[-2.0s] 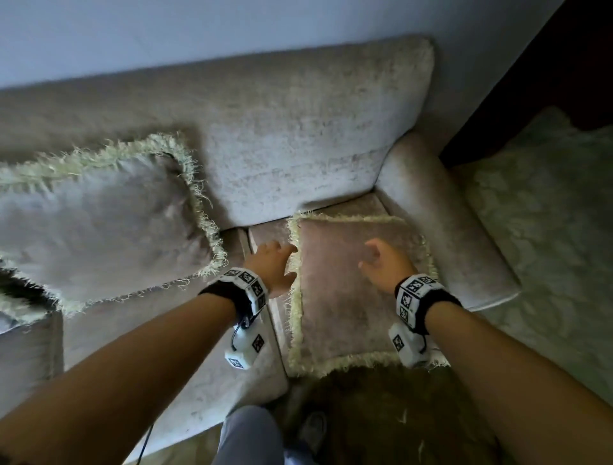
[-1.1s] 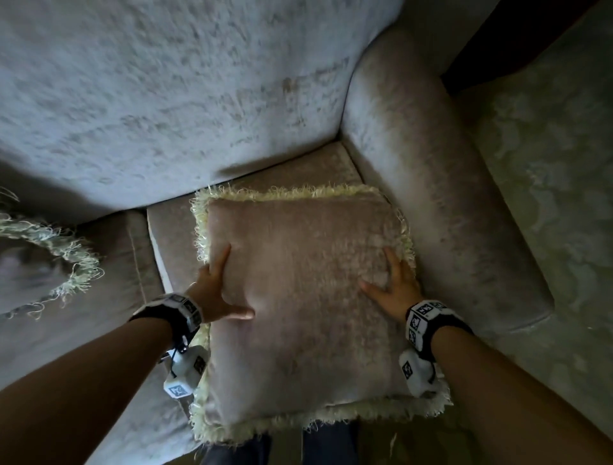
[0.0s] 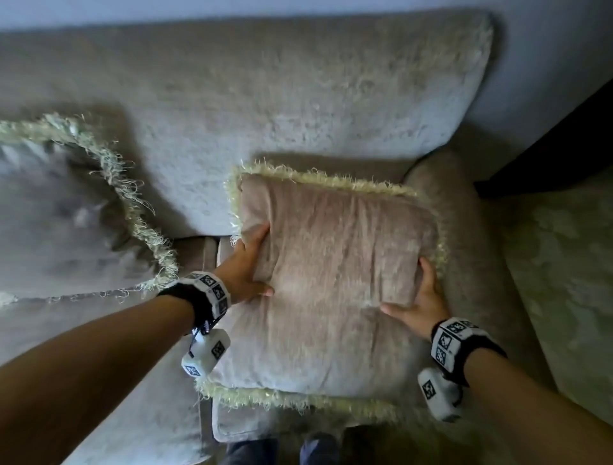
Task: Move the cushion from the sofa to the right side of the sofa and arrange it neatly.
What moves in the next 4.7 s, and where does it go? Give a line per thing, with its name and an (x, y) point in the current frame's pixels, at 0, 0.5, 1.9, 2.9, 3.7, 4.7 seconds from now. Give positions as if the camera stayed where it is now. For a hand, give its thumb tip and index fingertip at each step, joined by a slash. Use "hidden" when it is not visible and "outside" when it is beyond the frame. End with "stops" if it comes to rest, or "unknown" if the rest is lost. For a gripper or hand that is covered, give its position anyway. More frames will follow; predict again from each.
taupe velvet cushion with cream fringe: (328, 286) (289, 166) (288, 189) (306, 155) (288, 157) (309, 166)
left hand: (278, 293)/(267, 223) (231, 219)/(191, 147) (239, 236)/(202, 181) (233, 185)/(258, 121) (230, 218)/(208, 167) (214, 202)/(222, 155)
right hand: (381, 306)/(420, 256) (348, 199)/(387, 142) (335, 210)/(378, 166) (341, 210)/(379, 199) (343, 192)/(357, 128) (393, 175)/(391, 139)

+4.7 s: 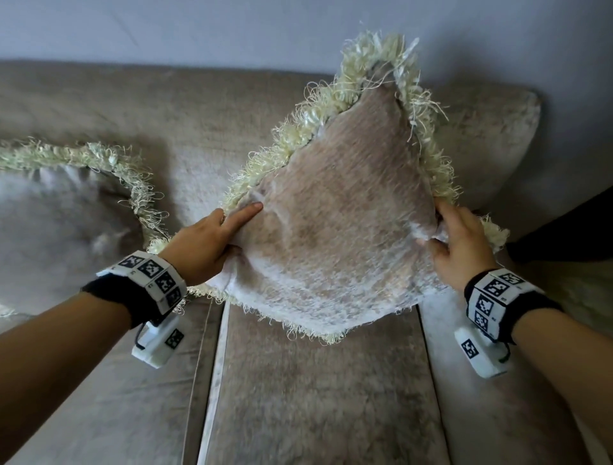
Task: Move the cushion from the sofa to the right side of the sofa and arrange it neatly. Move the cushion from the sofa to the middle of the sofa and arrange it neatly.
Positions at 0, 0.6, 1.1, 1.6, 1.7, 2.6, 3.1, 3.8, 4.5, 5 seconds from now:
taupe velvet cushion with cream fringe: (340, 219) (332, 226) (332, 228) (323, 240) stops
taupe velvet cushion with cream fringe: (53, 230) (53, 230) (53, 230) (53, 230) (53, 230) (53, 230) (53, 230) (50, 240) (42, 241) (29, 206)
left hand: (238, 247)/(255, 202) (248, 253)/(254, 210) (224, 248)/(247, 212) (167, 206)/(184, 162) (121, 198)/(145, 150) outside outside outside outside outside
right hand: (431, 242)/(432, 205) (410, 247)/(413, 210) (415, 256)/(415, 210) (392, 230)/(392, 178) (378, 227)/(381, 172) outside outside outside/(25, 172) (40, 206)/(47, 177) (62, 205)/(87, 179)

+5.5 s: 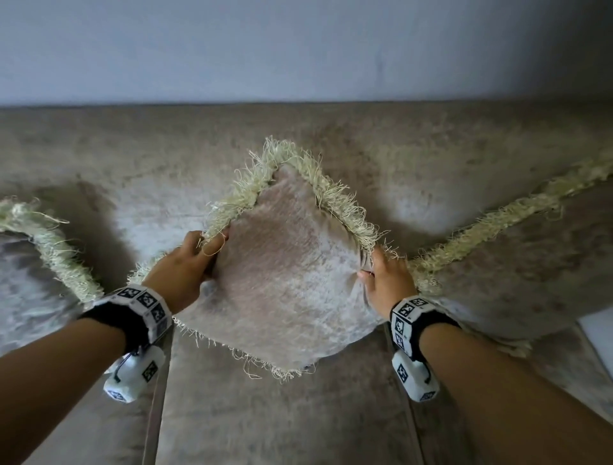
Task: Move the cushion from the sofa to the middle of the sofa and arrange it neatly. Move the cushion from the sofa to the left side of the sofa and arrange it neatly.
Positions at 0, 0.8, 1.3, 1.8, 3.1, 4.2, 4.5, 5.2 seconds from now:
taupe velvet cushion with cream fringe: (283, 268) (279, 269) (269, 268) (264, 262) (269, 268) (262, 287) stops
left hand: (203, 284)/(223, 235) (211, 304)/(210, 258) (186, 286)/(197, 256) (188, 264)/(193, 244) (193, 297)/(197, 242) outside outside outside
right hand: (365, 272)/(374, 247) (338, 284)/(350, 238) (352, 273)/(346, 232) (340, 271)/(342, 233) (364, 279)/(347, 234) (133, 362)/(139, 287) outside outside

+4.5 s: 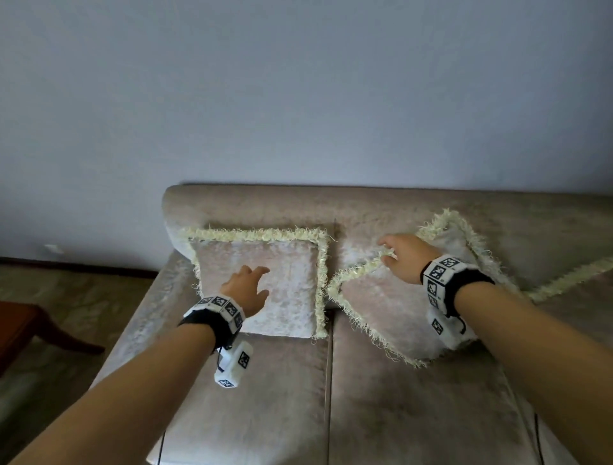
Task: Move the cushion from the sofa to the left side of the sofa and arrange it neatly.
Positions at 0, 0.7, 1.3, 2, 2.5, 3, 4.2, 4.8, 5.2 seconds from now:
taupe velvet cushion with cream fringe: (261, 283) (261, 283) (264, 285) (257, 257) (258, 258) (256, 258) (254, 260) (253, 265) (259, 275)
left hand: (268, 289)/(267, 268) (200, 297)/(201, 271) (228, 304)/(224, 286) (199, 274)/(213, 242) (209, 269)/(222, 241) (210, 274)/(217, 240) (204, 274)/(213, 248) (191, 262)/(202, 241) (170, 231)/(178, 229)
right hand: (382, 257)/(378, 243) (263, 255)/(260, 237) (267, 266)/(270, 243) (295, 261)/(297, 238) (294, 282)/(301, 259) (296, 280)/(303, 254) (286, 282)/(286, 253) (290, 274)/(287, 252) (266, 223)/(269, 214)

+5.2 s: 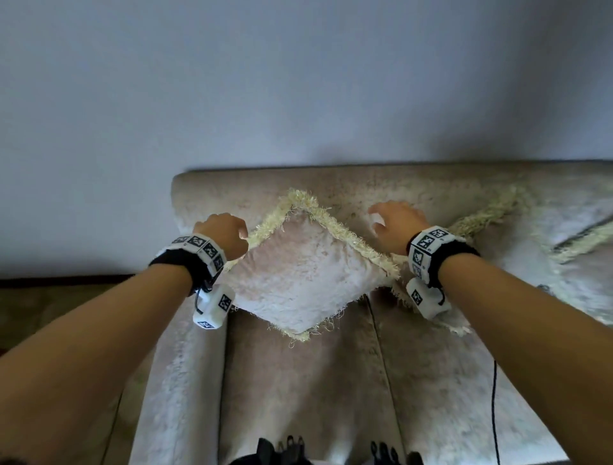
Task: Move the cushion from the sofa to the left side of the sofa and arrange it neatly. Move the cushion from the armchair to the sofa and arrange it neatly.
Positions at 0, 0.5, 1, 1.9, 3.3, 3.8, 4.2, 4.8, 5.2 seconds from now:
left hand: (244, 242)/(248, 237) (238, 198)/(238, 194) (74, 274)/(66, 255) unknown
right hand: (377, 223)/(369, 210) (377, 190)/(364, 171) (262, 192)/(238, 166) unknown

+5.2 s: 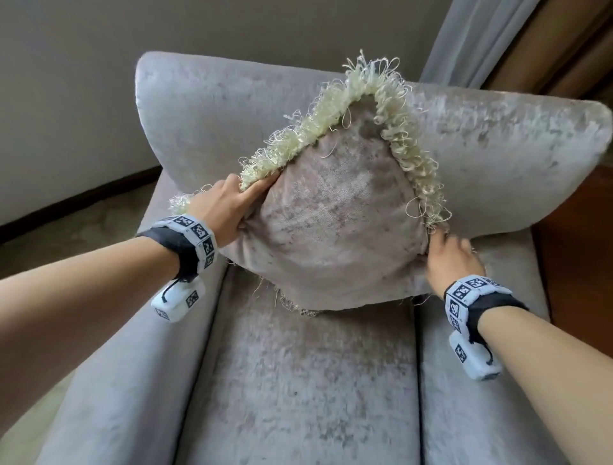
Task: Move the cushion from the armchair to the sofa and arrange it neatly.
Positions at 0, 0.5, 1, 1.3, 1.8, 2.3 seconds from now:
taupe velvet cushion with cream fringe: (330, 206) (335, 201) (333, 205) (334, 198) (339, 207) (344, 214)
left hand: (237, 221)/(273, 174) (254, 225)/(271, 159) (239, 242)/(272, 181) (233, 244)/(260, 184) (245, 238)/(265, 185) (251, 206)/(269, 171)
right hand: (439, 270)/(439, 235) (433, 265)/(440, 235) (397, 263)/(411, 206) (428, 255)/(408, 206) (413, 245)/(408, 200) (439, 256)/(427, 207)

